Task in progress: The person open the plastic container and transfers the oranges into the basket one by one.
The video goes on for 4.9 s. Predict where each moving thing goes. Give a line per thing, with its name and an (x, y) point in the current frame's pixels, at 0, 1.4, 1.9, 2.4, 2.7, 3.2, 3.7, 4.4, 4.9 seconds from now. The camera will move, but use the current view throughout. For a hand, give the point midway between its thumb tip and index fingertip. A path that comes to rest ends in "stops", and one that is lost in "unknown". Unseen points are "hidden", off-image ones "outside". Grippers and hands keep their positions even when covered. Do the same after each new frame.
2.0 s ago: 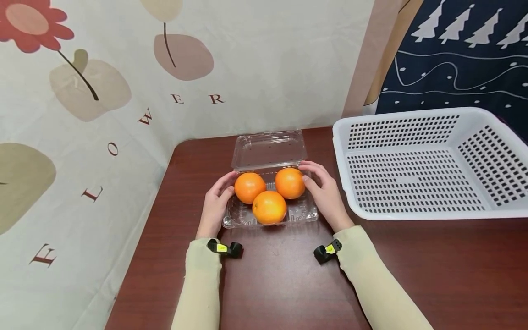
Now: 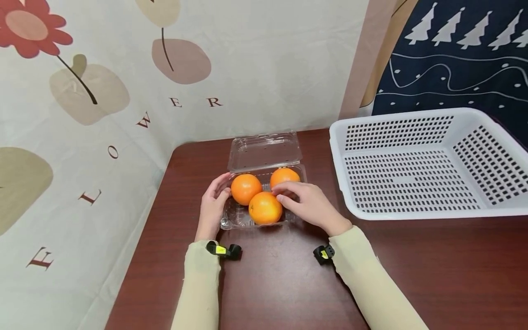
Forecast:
right hand: (268, 196) (261, 202) (259, 204) (256, 207) (256, 206) stops

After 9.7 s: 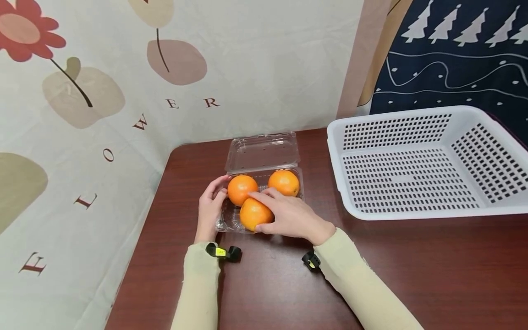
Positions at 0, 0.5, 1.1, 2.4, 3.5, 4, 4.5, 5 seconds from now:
orange: (257, 214) (258, 214) (258, 214) (257, 214) (258, 207) (258, 204) stops
right hand: (245, 212) (246, 213) (245, 215) (244, 214) (247, 206) (248, 203) stops

